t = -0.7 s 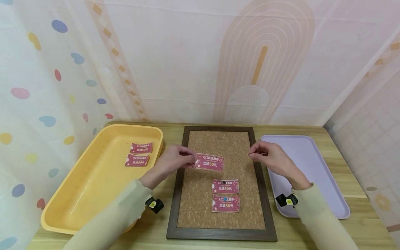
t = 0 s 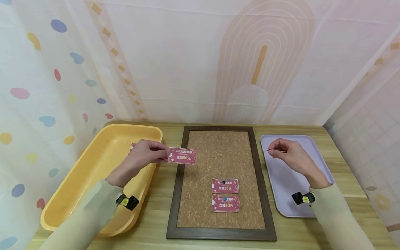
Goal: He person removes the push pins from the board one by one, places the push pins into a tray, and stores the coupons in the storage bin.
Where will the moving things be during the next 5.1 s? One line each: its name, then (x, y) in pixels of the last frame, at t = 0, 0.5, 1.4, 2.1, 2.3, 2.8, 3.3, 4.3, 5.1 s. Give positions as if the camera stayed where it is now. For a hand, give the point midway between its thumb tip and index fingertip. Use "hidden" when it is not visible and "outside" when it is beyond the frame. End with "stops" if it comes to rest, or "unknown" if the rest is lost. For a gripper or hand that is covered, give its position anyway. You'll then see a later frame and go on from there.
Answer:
pink coupon: (182, 156) (158, 156) (134, 164) (132, 170) stops
pink push pin: (269, 151) (277, 150) (284, 151) (284, 154) stops
left hand: (161, 152) (139, 153) (116, 162) (114, 167) (114, 169) (115, 168) (113, 160) (155, 162) (188, 173)
right hand: (259, 151) (268, 151) (274, 152) (275, 154) (275, 155) (274, 156) (275, 154) (261, 155) (240, 167)

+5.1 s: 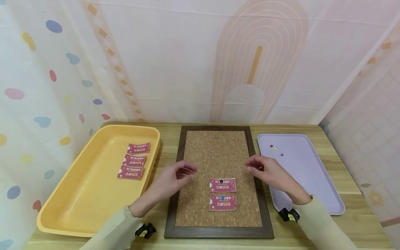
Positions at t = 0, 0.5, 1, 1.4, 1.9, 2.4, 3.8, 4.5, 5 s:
left hand: (186, 173) (196, 175) (198, 175) (202, 177) (201, 179) stops
right hand: (237, 166) (224, 171) (217, 176) (214, 178) (213, 180) (213, 180) (213, 181) (213, 181) (217, 179)

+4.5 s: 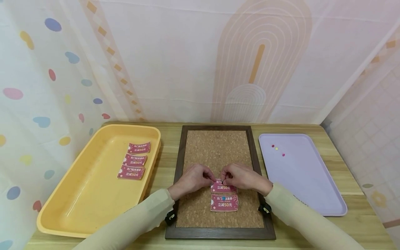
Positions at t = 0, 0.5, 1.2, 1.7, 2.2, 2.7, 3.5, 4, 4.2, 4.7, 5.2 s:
pink coupon: (224, 185) (224, 186) (223, 182) (219, 176) (208, 173) (183, 163) (148, 163) (134, 169) (129, 172) (124, 178) (126, 181)
black push pin: (223, 181) (226, 179) (236, 172) (243, 168) (251, 165) (261, 161) (273, 157) (282, 155) (284, 155) (287, 155) (290, 157)
left hand: (205, 181) (205, 181) (202, 175) (197, 170) (185, 163) (162, 154) (127, 155) (115, 161) (111, 164) (107, 170) (109, 174)
right hand: (214, 181) (218, 179) (227, 171) (234, 167) (242, 165) (252, 162) (264, 158) (272, 155) (275, 154) (277, 156) (280, 158)

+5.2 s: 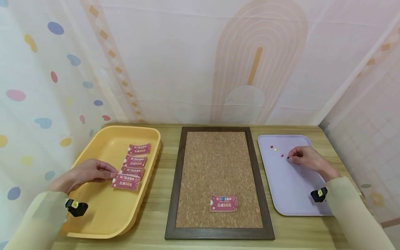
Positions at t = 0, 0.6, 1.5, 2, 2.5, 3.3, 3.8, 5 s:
left hand: (109, 175) (108, 179) (122, 155) (148, 159) (174, 168) (196, 186) (198, 188) (205, 195)
right hand: (279, 159) (279, 160) (277, 153) (273, 153) (263, 159) (241, 171) (228, 178) (214, 195)

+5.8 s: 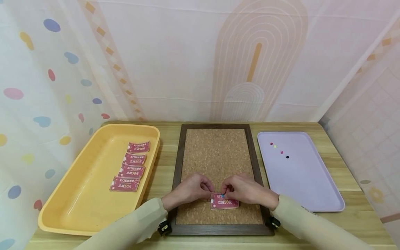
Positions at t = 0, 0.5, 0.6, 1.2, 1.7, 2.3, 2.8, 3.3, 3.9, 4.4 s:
pink coupon: (224, 201) (225, 201) (225, 201) (224, 201) (224, 200) (220, 198) (212, 187) (200, 178) (173, 167) (147, 165)
blue push pin: (223, 196) (224, 196) (224, 196) (224, 194) (226, 192) (229, 187) (234, 183) (244, 176) (258, 167) (270, 162)
left hand: (204, 194) (203, 195) (203, 195) (204, 194) (204, 193) (201, 187) (193, 178) (180, 169) (154, 159) (129, 158)
right hand: (214, 195) (214, 195) (214, 195) (216, 195) (218, 190) (221, 186) (226, 181) (236, 175) (249, 166) (262, 162)

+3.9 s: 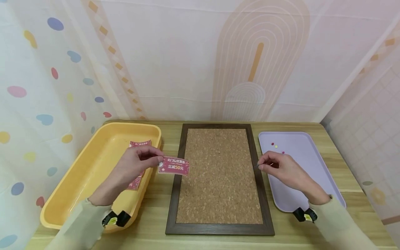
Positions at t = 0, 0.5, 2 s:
pink coupon: (174, 166) (148, 164) (124, 182)
blue push pin: (259, 167) (271, 162) (291, 157)
left hand: (154, 158) (130, 157) (109, 176)
right hand: (250, 166) (262, 162) (280, 156)

